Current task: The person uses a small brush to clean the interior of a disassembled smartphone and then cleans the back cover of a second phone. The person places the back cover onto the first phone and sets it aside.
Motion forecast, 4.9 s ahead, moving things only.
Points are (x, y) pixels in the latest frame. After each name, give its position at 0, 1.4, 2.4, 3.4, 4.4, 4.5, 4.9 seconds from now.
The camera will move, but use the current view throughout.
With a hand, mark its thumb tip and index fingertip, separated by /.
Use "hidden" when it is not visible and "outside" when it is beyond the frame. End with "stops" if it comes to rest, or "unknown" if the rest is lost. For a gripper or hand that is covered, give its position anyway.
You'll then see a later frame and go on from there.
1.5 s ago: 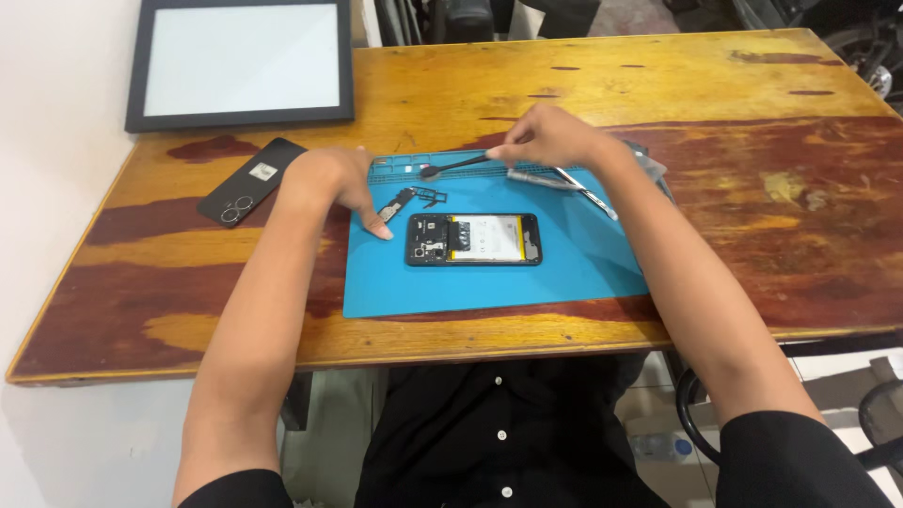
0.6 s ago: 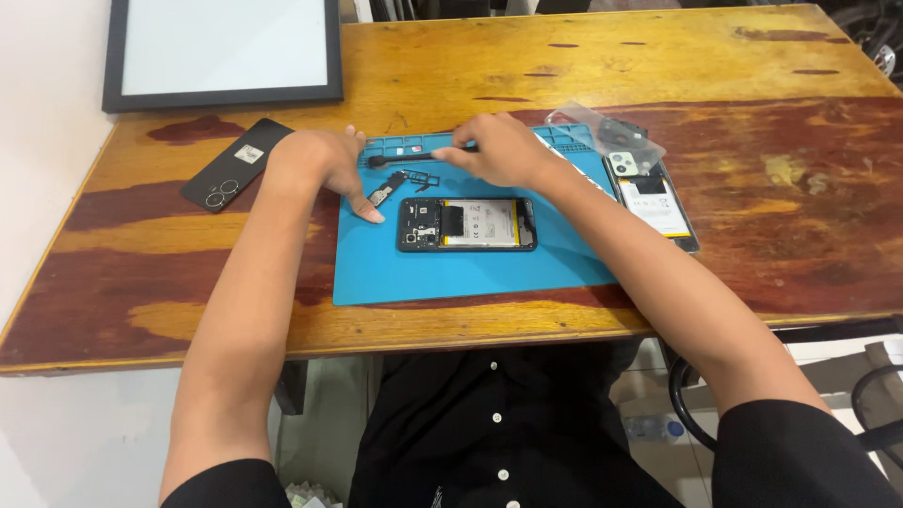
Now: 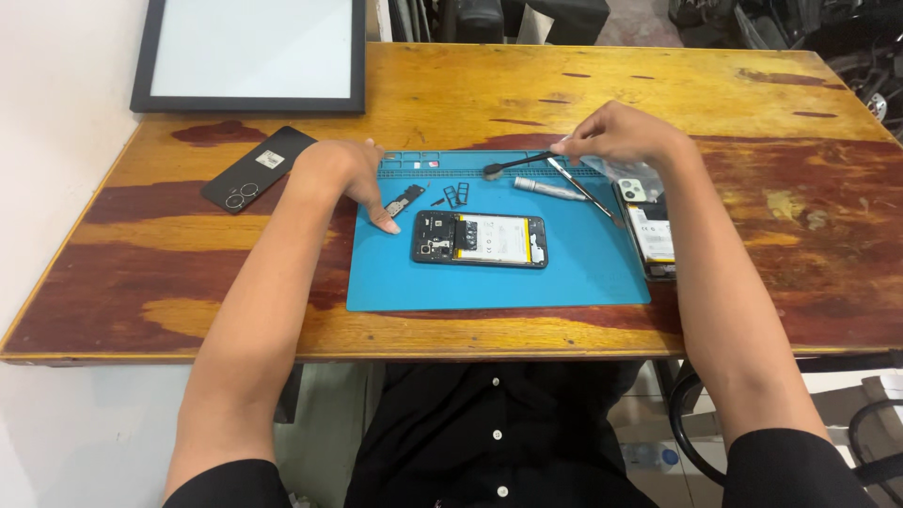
small black brush: (525, 161) (502, 160) (494, 169) (500, 155) (516, 157) (521, 164) (521, 167)
left hand: (383, 238)/(372, 171) (462, 230)/(448, 162) stops
right hand: (554, 156)/(573, 164) (523, 165)/(502, 158) (516, 174)/(495, 168) (524, 166)/(517, 170) (536, 159)/(528, 157) (546, 164)/(531, 160) (547, 171)/(535, 168)

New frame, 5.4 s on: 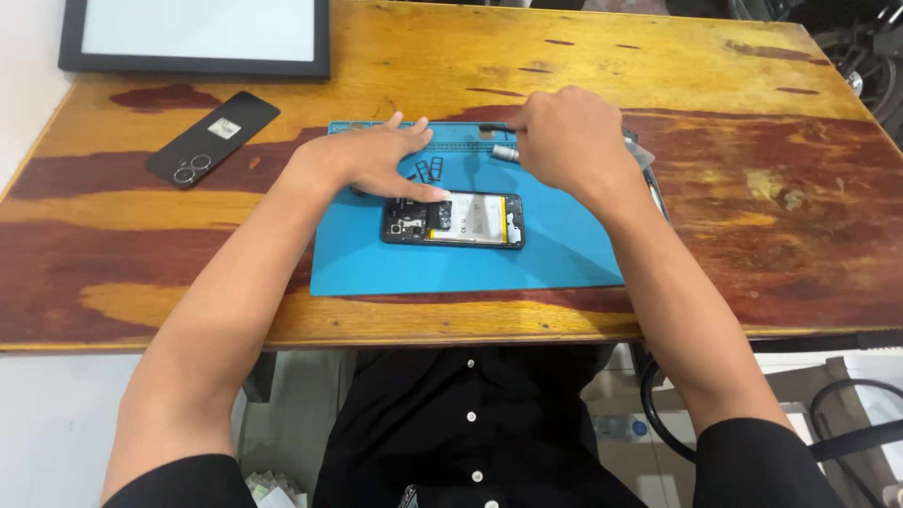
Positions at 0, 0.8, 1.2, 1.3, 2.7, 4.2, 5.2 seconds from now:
small black brush: (505, 128) (487, 118) (489, 117) (510, 115) (507, 142) stops
silver precision screwdriver: (506, 152) (506, 152) (506, 152) (506, 152) (520, 160) (517, 121) (571, 100)
left hand: (438, 208)/(426, 129) (434, 212)/(401, 131) (434, 209)/(401, 130) (434, 210)/(401, 130) (392, 169)/(380, 140) (408, 147)/(387, 125) (458, 257)/(455, 184)
right hand: (531, 130)/(515, 127) (521, 123)/(506, 107) (528, 128)/(510, 114) (541, 120)/(529, 103) (506, 164)/(516, 149) (519, 108)/(542, 86) (591, 76)/(593, 73)

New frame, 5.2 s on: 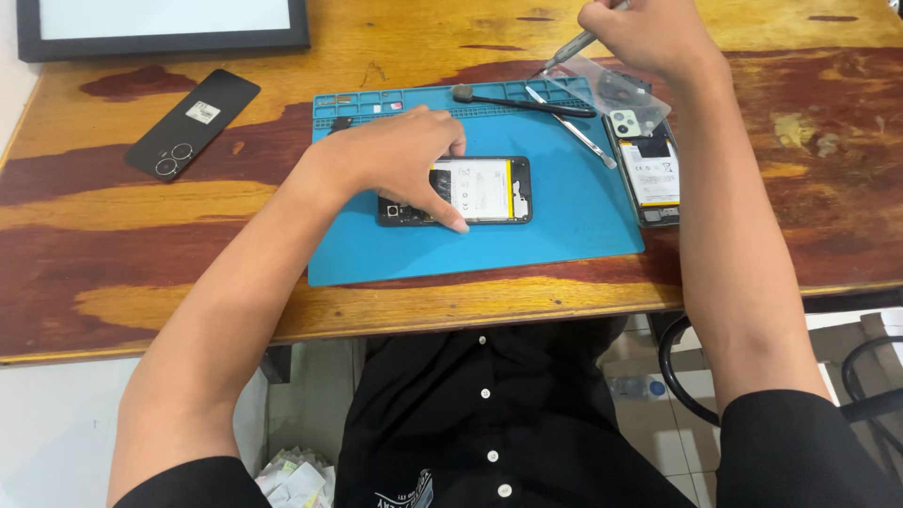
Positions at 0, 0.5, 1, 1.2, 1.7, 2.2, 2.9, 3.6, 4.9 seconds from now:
small black brush: (522, 104) (522, 104) (522, 104) (514, 103) (499, 101) (447, 56) (448, 19) (429, 51) (446, 51)
disassembled black smartphone: (454, 192) (451, 201) (476, 183) (418, 76) (391, 58) (390, 63) (355, 37) (370, 47) (385, 55)
silver precision screwdriver: (573, 48) (513, 91) (471, 129) (454, 144) (468, 136) stops
left hand: (458, 234)/(450, 154) (470, 198)/(448, 184) (488, 167)/(481, 187) (407, 36)/(433, 108) (368, 7)/(439, 43) outside/(436, 41) outside/(389, 8) outside/(390, 4) outside/(412, 30)
right hand: (594, 17)/(596, 13) (533, 71)/(551, 68) (485, 147)/(467, 125) (476, 146)/(478, 116) (518, 105)/(519, 95) (465, 63)/(473, 85) (471, 33)/(486, 75) (455, 56)/(471, 92) (475, 63)/(486, 94)

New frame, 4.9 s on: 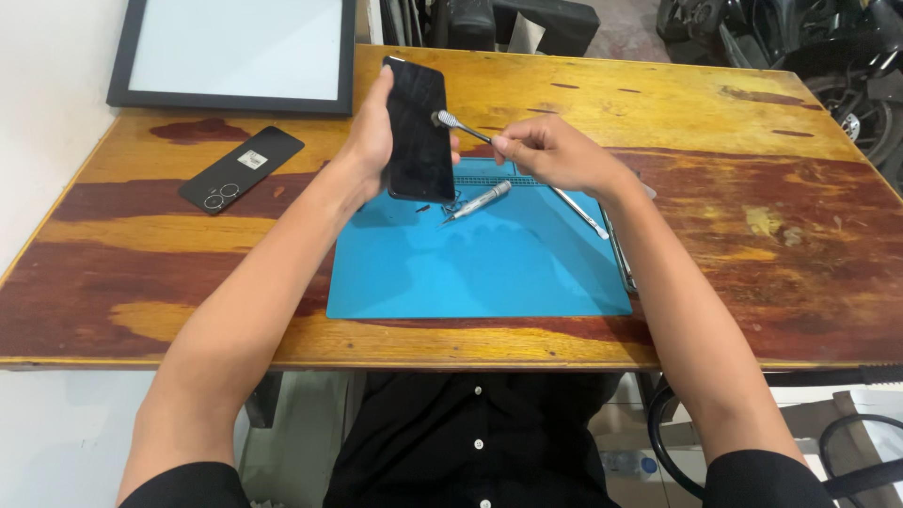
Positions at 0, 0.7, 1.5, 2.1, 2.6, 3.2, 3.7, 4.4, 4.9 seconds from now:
small black brush: (483, 137) (500, 103) (507, 105) (484, 201) (497, 106) (498, 101) (472, 218) (459, 184) (463, 136)
disassembled black smartphone: (419, 130) (426, 136) (421, 130) (430, 141) (440, 146) (440, 147) (429, 142) (437, 149) (448, 155)
left hand: (383, 66)/(446, 114) (404, 64)/(466, 125) (385, 60)/(457, 111) (401, 74)/(464, 119) (409, 76)/(475, 120) (409, 78)/(477, 123) (388, 85)/(460, 121) (401, 83)/(473, 123) (410, 87)/(480, 129)
right hand: (495, 143)/(501, 168) (513, 119)/(491, 86) (533, 122)/(511, 105) (504, 187)/(480, 183) (511, 116)/(493, 100) (517, 111)/(498, 92) (503, 218)/(474, 217) (491, 187)/(466, 189) (487, 151)/(462, 135)

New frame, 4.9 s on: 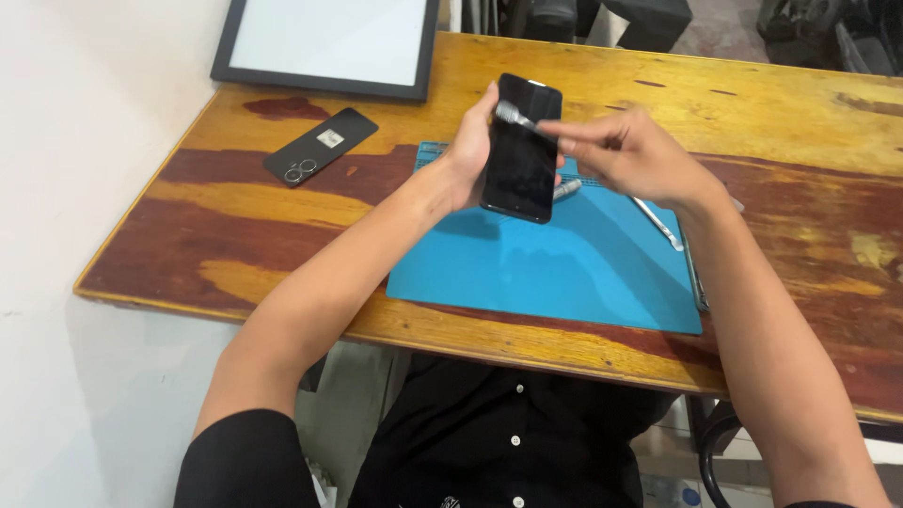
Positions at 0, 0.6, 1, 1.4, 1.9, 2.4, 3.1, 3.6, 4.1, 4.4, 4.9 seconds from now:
small black brush: (540, 130) (585, 157) (584, 157) (585, 146) (570, 157) (572, 123) (527, 121) (590, 90) (535, 114) (523, 120) (550, 105)
disassembled black smartphone: (522, 148) (501, 218) (504, 263) stops
black phone back cover: (320, 147) (320, 147) (320, 147) (320, 147) (345, 142) (464, 111) (499, 160) (484, 148) (495, 154) (491, 158) (488, 148)
left hand: (492, 77)/(558, 124) (536, 211)/(519, 221) (537, 273)/(541, 239) (479, 155)/(450, 143) (375, 149)/(337, 125) (451, 59)/(484, 67) (472, 62)/(544, 96) (443, 40)/(525, 80) (466, 54)/(532, 92) (468, 55)/(531, 98) (461, 48)/(525, 88)
right hand: (565, 147)/(540, 129) (613, 163)/(587, 157) (602, 163)/(582, 158) (588, 156)/(600, 153) (578, 164)/(592, 162) (582, 128)/(591, 130) (546, 134)/(551, 145) (603, 96)/(627, 124) (548, 124)/(573, 142) (542, 134)/(569, 150) (566, 119)/(595, 140)

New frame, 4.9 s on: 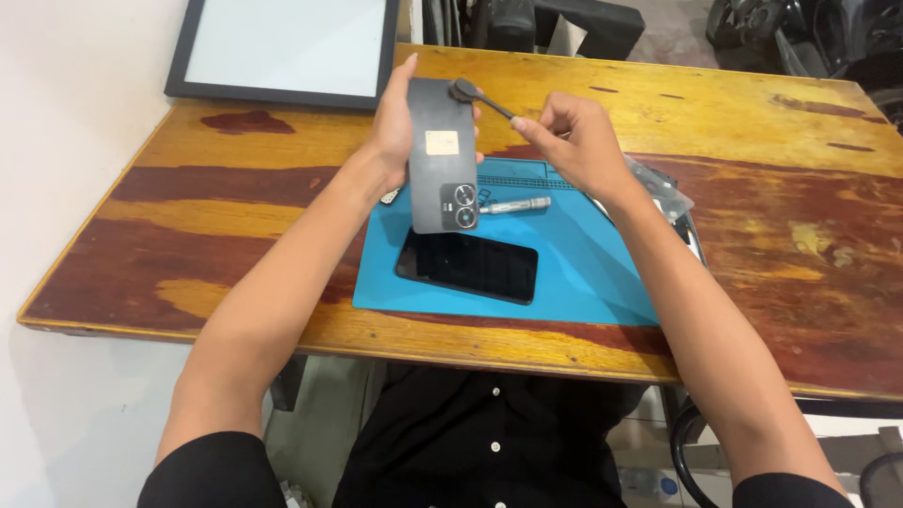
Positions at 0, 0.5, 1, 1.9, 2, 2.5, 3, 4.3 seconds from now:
small black brush: (502, 111) (491, 136) (486, 167) (473, 176) (464, 148) (468, 174) (451, 185) (473, 186)
black phone back cover: (443, 155) (434, 143) (428, 137) (433, 143) (432, 146) (427, 145) (414, 136) (443, 147)
left hand: (413, 59)/(478, 96) (394, 45)/(464, 79) (360, 23)/(459, 70) (369, 35)/(468, 91) (367, 29)/(466, 88) (355, 44)/(452, 89) (338, 35)/(431, 76) (472, 87)/(484, 120)
right hand: (518, 125)/(548, 144) (511, 147)/(545, 161) (504, 173)/(538, 175) (477, 180)/(517, 179) (481, 156)/(519, 166) (470, 177)/(508, 184) (464, 195)/(509, 196) (473, 194)/(514, 189)

